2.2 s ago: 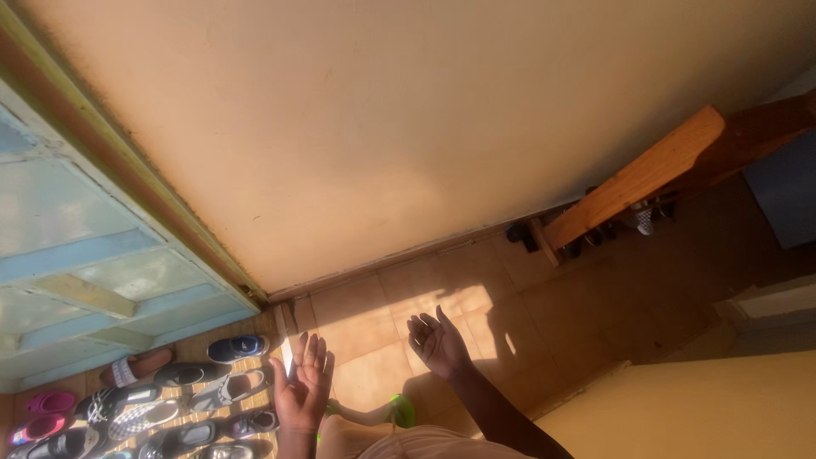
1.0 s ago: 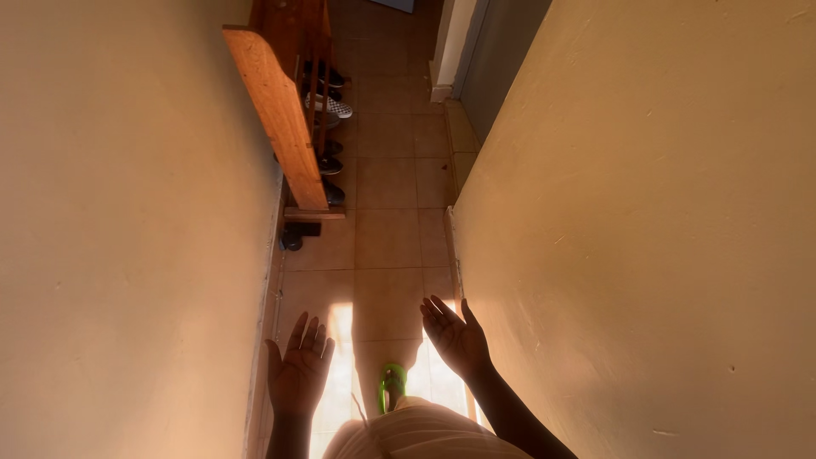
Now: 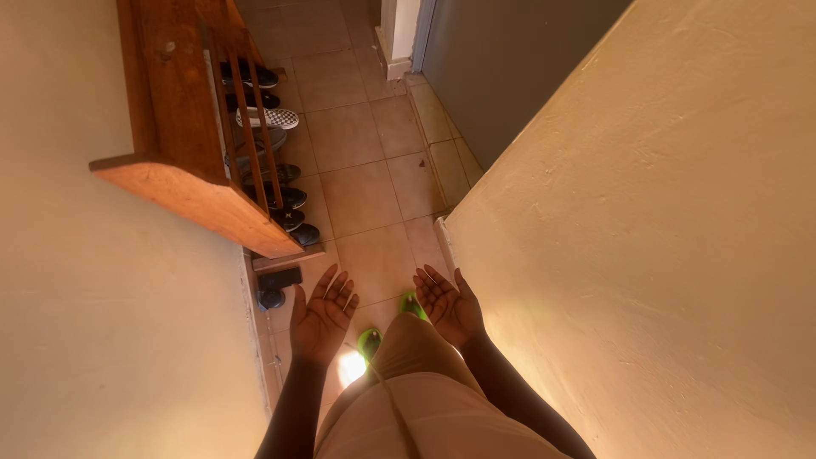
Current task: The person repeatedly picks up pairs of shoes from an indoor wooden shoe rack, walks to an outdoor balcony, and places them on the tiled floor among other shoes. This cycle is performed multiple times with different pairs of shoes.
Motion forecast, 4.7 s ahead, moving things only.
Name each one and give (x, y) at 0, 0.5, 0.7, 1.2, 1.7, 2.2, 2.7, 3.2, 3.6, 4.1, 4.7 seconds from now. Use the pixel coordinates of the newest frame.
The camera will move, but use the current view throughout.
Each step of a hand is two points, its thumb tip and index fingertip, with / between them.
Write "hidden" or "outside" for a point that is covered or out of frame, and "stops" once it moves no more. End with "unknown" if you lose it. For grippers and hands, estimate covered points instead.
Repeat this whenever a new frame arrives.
left hand: (296, 284)/(334, 267) (314, 177)/(346, 168) (321, 145)/(350, 136) (297, 98)/(318, 93) (265, 102)/(280, 94) (297, 134)/(300, 123) (313, 169)/(310, 159) (324, 178)/(314, 172) (327, 160)/(318, 155) (318, 179)/(310, 176) (322, 210)/(318, 211)
right hand: (458, 269)/(427, 268) (451, 157)/(427, 158) (442, 122)/(421, 124) (376, 63)/(360, 69) (311, 59)/(303, 73) (290, 50)/(288, 62) (296, 108)/(299, 121) (301, 127)/(305, 138) (302, 120)/(305, 135) (293, 143)/(296, 159) (308, 194)/(306, 201)

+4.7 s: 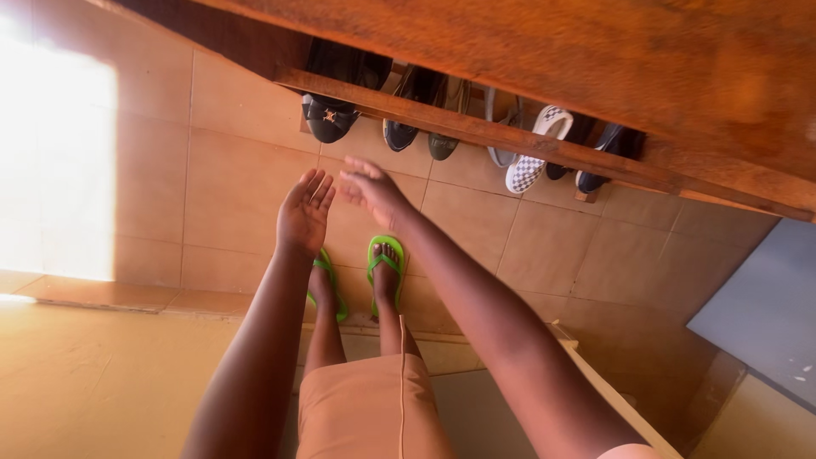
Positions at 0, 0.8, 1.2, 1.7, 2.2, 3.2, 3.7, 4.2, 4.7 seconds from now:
black loafer with gold buckle: (334, 99) (343, 151) (372, 258) outside outside hidden hidden hidden hidden
left hand: (301, 183)/(314, 171) (328, 204)/(318, 193) (324, 287)/(324, 276) outside/(244, 456) outside outside outside unknown
right hand: (346, 171)/(345, 157) (345, 194)/(350, 175) (418, 260)/(456, 235) (452, 385)/(454, 321) (326, 458)/(369, 357) unknown

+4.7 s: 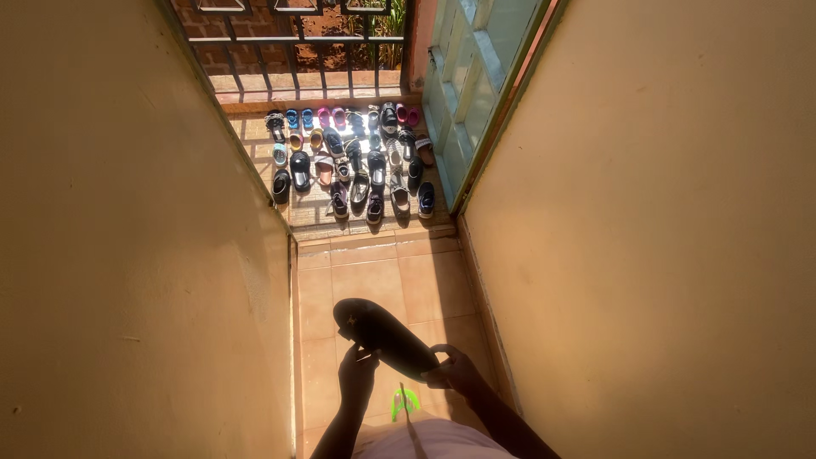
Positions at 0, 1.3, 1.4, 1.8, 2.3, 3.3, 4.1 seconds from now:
black loafer with gold buckle: (385, 338) (334, 184) (333, 176) (319, 159) (318, 192) (324, 204) (324, 204)
left hand: (377, 354)/(367, 341) (325, 190)/(326, 182) (324, 184)/(322, 177) (312, 171)/(310, 166) (314, 200)/(311, 197) (313, 172)/(315, 173) (291, 103)/(311, 98)
right hand: (427, 376)/(429, 355) (349, 189)/(353, 186) (349, 181)/(352, 177) (334, 155)/(335, 153) (329, 195)/(332, 193) (339, 155)/(332, 167) (359, 68)/(345, 78)

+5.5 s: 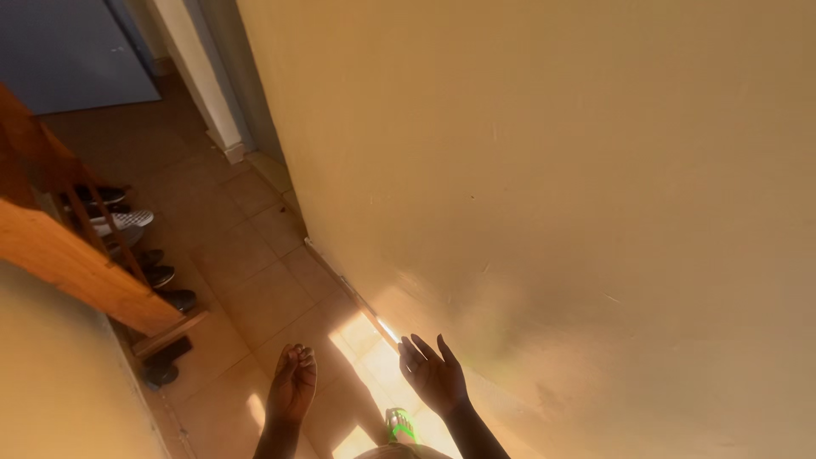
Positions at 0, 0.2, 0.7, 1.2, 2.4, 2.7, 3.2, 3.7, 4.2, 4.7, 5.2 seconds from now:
left hand: (291, 354)/(290, 351) (291, 339)/(290, 336) (230, 328)/(236, 310) (179, 276)/(192, 263) (93, 114)/(98, 122) (106, 96)/(108, 101) (75, 72)/(80, 77) (39, 61)/(46, 59) (78, 84)/(81, 81) (108, 160)/(108, 159) (121, 188)/(120, 188)
right hand: (439, 338)/(414, 337) (424, 296)/(402, 298) (329, 261)/(311, 270) (279, 222)/(262, 231) (176, 101)/(167, 105) (185, 78)/(180, 81) (138, 58)/(135, 61) (109, 39)/(106, 40) (89, 61)/(89, 65) (118, 148)/(117, 156) (123, 172)/(128, 185)

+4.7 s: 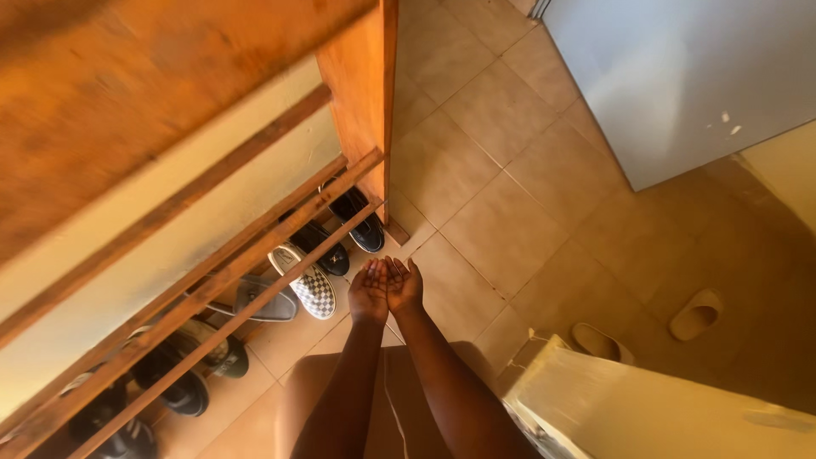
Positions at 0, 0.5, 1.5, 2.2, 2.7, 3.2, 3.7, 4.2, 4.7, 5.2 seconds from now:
black sneaker with yellow tag: (356, 217) (356, 217) (357, 217) (392, 327) outside outside outside outside hidden hidden
left hand: (361, 269)/(370, 262) (355, 262)/(361, 256) (355, 245)/(358, 242) (359, 314)/(364, 318) (242, 431)/(251, 388) outside outside unknown
right hand: (412, 258)/(396, 259) (396, 249)/(380, 256) (369, 241)/(373, 240) (406, 367)/(406, 365) outside outside outside outside unknown

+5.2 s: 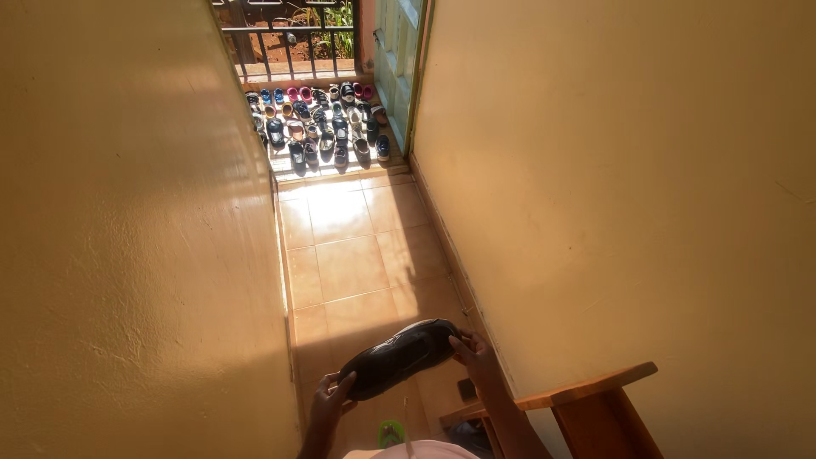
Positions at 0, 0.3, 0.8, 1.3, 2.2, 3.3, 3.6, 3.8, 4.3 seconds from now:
black sneaker with yellow tag: (398, 358) (376, 309) (351, 230) (381, 168) (359, 85) (294, 57) (280, 85) (279, 112) (277, 154)
left hand: (350, 376)/(347, 375) (344, 333)/(338, 334) (312, 248)/(310, 250) (356, 190)/(347, 187) (356, 108)/(343, 97) (296, 72)/(285, 70) (285, 99)/(277, 101) (289, 122)/(282, 125) (278, 159)/(272, 157)
right hand: (454, 338)/(453, 331) (425, 279)/(425, 275) (395, 209)/(396, 210) (418, 148)/(419, 150) (359, 104)/(364, 94) (302, 65)/(302, 64) (289, 90)/(288, 82) (291, 115)/(290, 115) (283, 155)/(284, 154)

